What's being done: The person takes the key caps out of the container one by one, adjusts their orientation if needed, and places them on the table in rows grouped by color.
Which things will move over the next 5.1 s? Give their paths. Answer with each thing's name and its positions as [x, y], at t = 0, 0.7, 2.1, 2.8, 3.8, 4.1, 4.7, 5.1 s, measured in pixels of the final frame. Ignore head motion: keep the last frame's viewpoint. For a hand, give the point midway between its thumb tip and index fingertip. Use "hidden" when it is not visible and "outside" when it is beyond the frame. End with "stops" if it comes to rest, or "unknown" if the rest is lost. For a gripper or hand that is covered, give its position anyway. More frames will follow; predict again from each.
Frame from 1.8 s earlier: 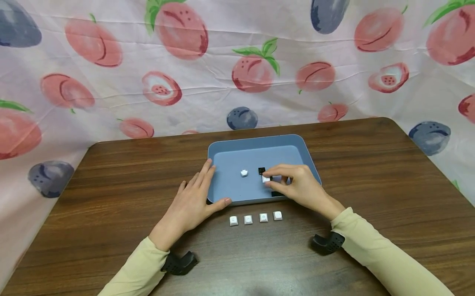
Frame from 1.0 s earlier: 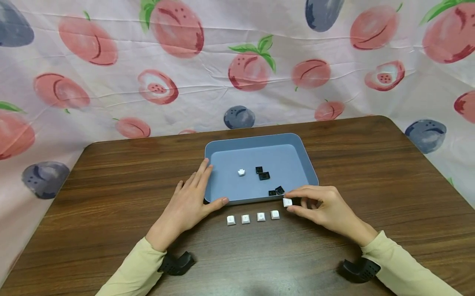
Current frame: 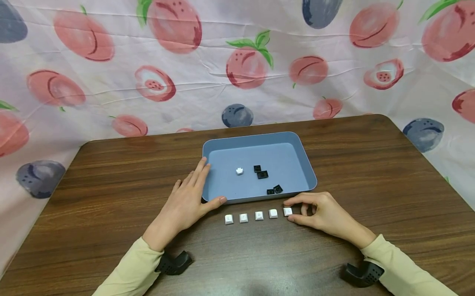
white key cap: [239, 171] [239, 171] [239, 171] [239, 171] [242, 172] [243, 176] [245, 180] [251, 177]
right hand: [278, 210] [278, 211] [264, 192] [236, 173] [232, 172] [232, 176] [233, 181] [239, 178]

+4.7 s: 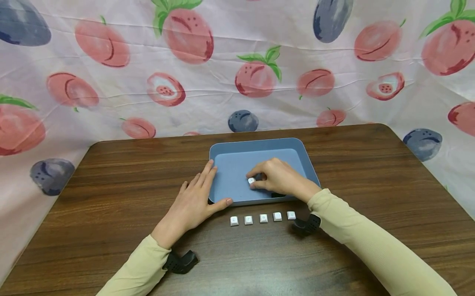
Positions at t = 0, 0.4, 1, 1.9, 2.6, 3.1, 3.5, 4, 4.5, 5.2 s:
white key cap: [252, 181] [258, 178] [277, 180] [305, 205] [303, 212] stops
right hand: [240, 182] [246, 179] [268, 182] [294, 206] [292, 213] [292, 213] [290, 205] [280, 189] [273, 191] [270, 183]

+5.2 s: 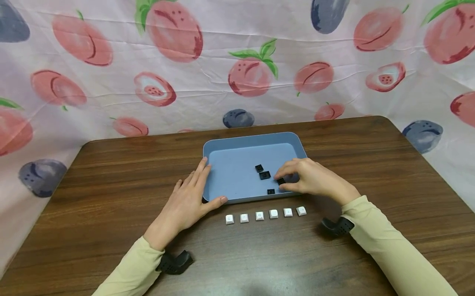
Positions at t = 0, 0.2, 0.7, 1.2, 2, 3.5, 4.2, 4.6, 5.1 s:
black key cap: [281, 182] [281, 182] [279, 178] [279, 178] [279, 179] [237, 222] [230, 238] stops
right hand: [269, 184] [270, 186] [269, 178] [270, 176] [269, 180] [227, 222] [220, 237] [219, 236] [234, 204]

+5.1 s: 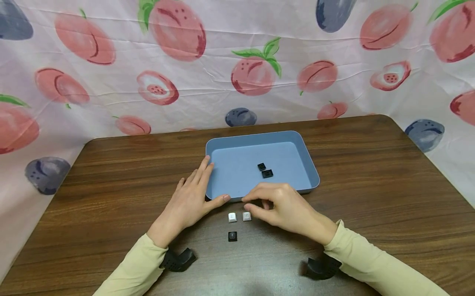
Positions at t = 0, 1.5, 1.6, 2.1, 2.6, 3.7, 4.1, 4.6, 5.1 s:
right hand: [237, 204] [267, 177] [267, 177] [268, 174] [269, 171] [269, 178] stops

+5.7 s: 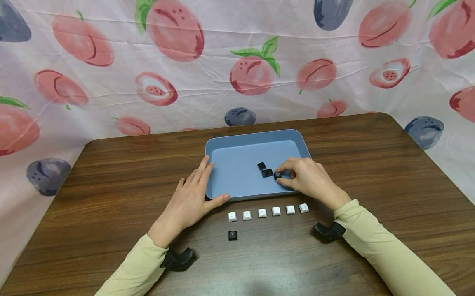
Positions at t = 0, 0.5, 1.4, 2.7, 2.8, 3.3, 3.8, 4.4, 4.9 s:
black key cap: [278, 176] [278, 176] [277, 173] [268, 179] [266, 181] [258, 189] [251, 201] [246, 221] [248, 234]
right hand: [267, 177] [267, 177] [270, 173] [260, 181] [259, 183] [251, 192] [243, 204] [238, 223] [240, 234]

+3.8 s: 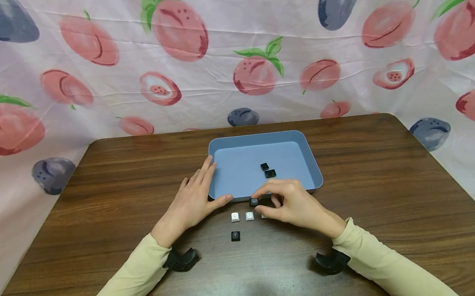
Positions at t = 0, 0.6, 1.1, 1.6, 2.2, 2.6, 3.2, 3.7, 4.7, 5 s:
black key cap: [254, 201] [249, 221] [250, 234] stops
right hand: [246, 204] [241, 223] [243, 234] [243, 235] [244, 224] [260, 185] [260, 175] [263, 176] stops

